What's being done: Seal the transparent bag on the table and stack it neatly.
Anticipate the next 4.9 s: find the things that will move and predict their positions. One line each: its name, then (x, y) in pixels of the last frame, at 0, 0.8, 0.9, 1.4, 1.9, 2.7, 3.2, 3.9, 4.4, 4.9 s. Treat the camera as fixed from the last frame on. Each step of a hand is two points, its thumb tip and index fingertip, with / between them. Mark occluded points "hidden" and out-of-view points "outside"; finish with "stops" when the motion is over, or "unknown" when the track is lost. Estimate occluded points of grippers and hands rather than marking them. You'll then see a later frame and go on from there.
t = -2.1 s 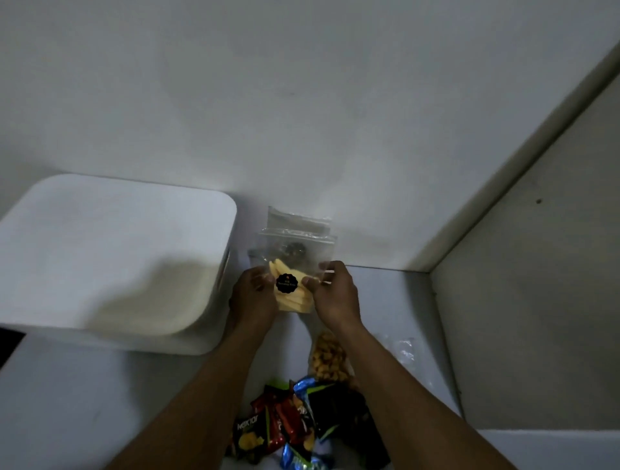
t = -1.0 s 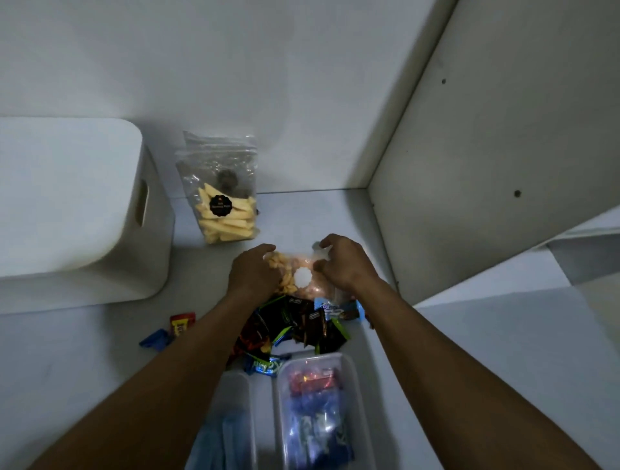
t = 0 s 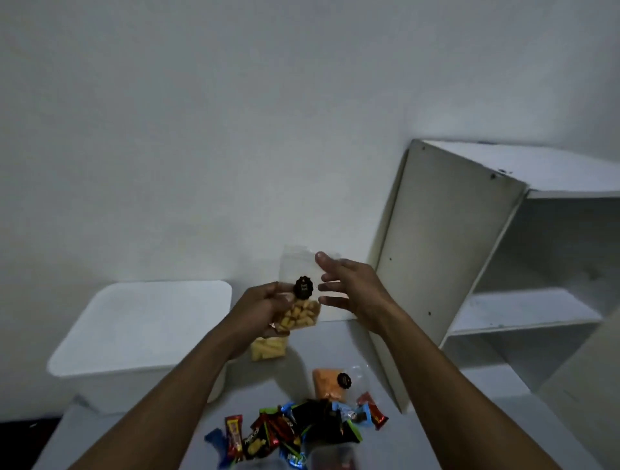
small clear bag of golden-brown nuggets: (302, 291) (311, 237) (309, 233) (315, 234) (313, 226) (300, 228) (289, 223) (286, 231) (284, 243) (278, 239)
left hand: (292, 298)/(302, 293) (303, 177)/(308, 182) (303, 174)/(307, 176) (300, 174)/(299, 180) (293, 165)/(294, 173) (284, 163)/(288, 171) (274, 160)/(280, 168) (291, 176)/(291, 183) (294, 191)/(297, 192) (267, 186)/(272, 189)
right hand: (319, 256)/(319, 270) (331, 180)/(331, 187) (330, 174)/(330, 184) (325, 173)/(323, 182) (344, 168)/(344, 180) (319, 171)/(318, 179) (325, 172)/(322, 181) (326, 179)/(327, 185) (324, 193)/(320, 200) (314, 196)/(310, 202)

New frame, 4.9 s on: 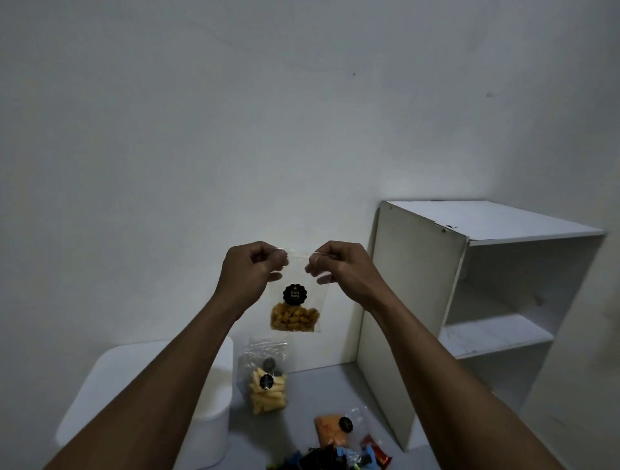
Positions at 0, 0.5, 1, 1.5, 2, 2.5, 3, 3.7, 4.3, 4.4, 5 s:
small clear bag of golden-brown nuggets: (295, 295) (279, 293) (295, 282) (290, 289) (299, 295) (297, 299) (319, 325) (314, 364) stops
left hand: (280, 255)/(284, 258) (262, 259)/(270, 259) (283, 245)/(283, 263) (292, 253)/(293, 264) (292, 262)/(297, 269) (281, 260)/(281, 266) (306, 332)/(311, 328) (302, 373)/(303, 369) (323, 388)/(309, 382) (331, 397)/(314, 391) (330, 418)/(322, 410)
right hand: (316, 260)/(313, 265) (294, 255)/(295, 257) (305, 268)/(303, 270) (300, 255)/(301, 271) (306, 265)/(303, 273) (310, 287)/(306, 286) (328, 318)/(328, 317) (324, 362)/(326, 357) (331, 381)/(334, 366) (336, 394)/(337, 377) (362, 409)/(361, 394)

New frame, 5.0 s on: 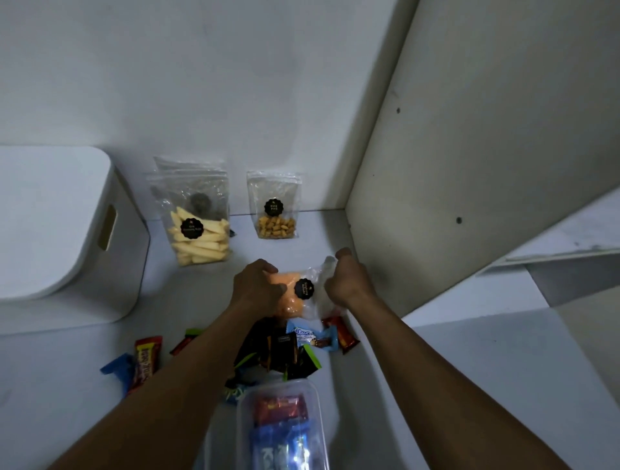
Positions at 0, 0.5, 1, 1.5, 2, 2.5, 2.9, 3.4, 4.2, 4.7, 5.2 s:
clear bag of orange snacks: (300, 291) (265, 250) outside hidden hidden hidden hidden hidden hidden hidden hidden
left hand: (283, 286)/(275, 273) (259, 262)/(261, 252) (11, 107)/(35, 118) unknown
right hand: (332, 280)/(338, 258) (290, 226)/(281, 212) outside/(115, 29) unknown

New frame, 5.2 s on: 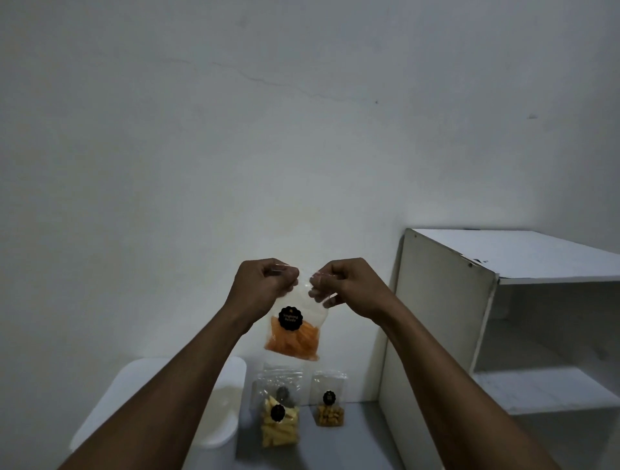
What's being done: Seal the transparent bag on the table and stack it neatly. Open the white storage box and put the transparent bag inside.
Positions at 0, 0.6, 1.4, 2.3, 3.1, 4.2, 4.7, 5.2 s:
clear bag of orange snacks: (294, 319) (305, 317) (301, 328) (337, 364) (339, 414) stops
white storage box lid: (136, 390) (136, 390) (136, 390) (136, 390) (136, 390) (136, 390) (136, 390) (170, 400)
left hand: (294, 273)/(295, 276) (302, 274)/(303, 282) (302, 288)/(307, 296) (322, 352)/(329, 354) (326, 414)/(324, 412) (190, 366)/(180, 356) (131, 407)/(100, 377) (135, 412)/(112, 395)
right hand: (316, 280)/(315, 286) (315, 286)/(315, 290) (322, 296)/(315, 302) (345, 350)/(349, 342) (351, 419)/(352, 410) (238, 368)/(257, 355) (205, 395)/(242, 384) (206, 409)/(242, 397)

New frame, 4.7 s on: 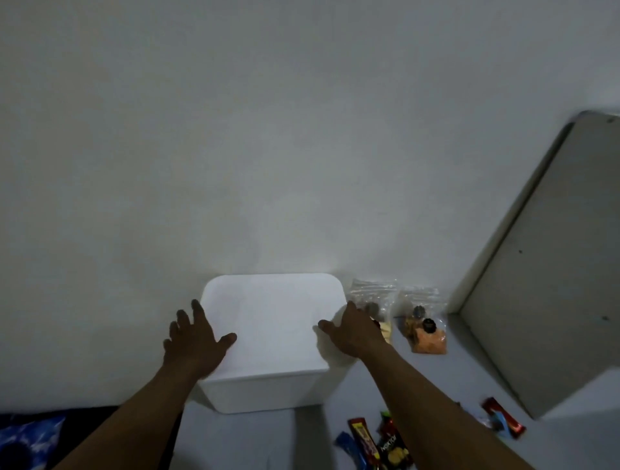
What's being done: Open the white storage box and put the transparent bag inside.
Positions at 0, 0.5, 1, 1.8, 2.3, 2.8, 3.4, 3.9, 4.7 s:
white storage box lid: (271, 324) (273, 321) (273, 312) (269, 325) (253, 452) outside outside outside outside
left hand: (235, 330)/(189, 299) (238, 334)/(203, 316) (231, 320)/(200, 312) (211, 337)/(186, 305) outside/(149, 464) outside outside outside (425, 362)/(404, 335)
right hand: (320, 319)/(351, 305) (318, 331)/(349, 317) (318, 320)/(348, 295) (328, 333)/(352, 297) (339, 463)/(354, 411) outside outside outside (462, 347)/(462, 323)

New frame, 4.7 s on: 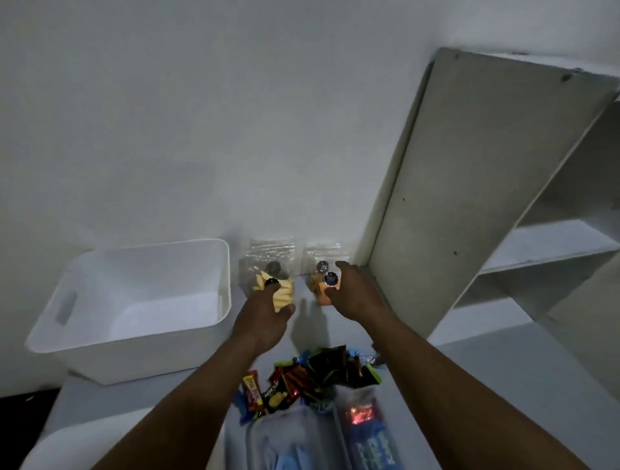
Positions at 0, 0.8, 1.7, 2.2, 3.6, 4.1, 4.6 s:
clear bag of yellow snack sticks: (271, 281) (271, 281) (293, 247) (215, 206) (120, 296) (146, 300) (187, 292)
clear bag of orange snacks: (330, 280) (330, 280) (342, 250) (307, 193) (189, 282) (197, 288) hidden
left hand: (293, 305)/(281, 284) (273, 277)/(245, 264) (282, 220)/(284, 220) (193, 169)/(201, 165) (125, 263)/(133, 262) (148, 271)/(156, 269) (187, 271)/(193, 267)
right hand: (330, 288)/(335, 267) (335, 265)/(343, 240) (350, 227)/(348, 232) (319, 161)/(309, 164) (197, 255)/(191, 257) (207, 251)/(206, 251) (239, 263)/(235, 245)

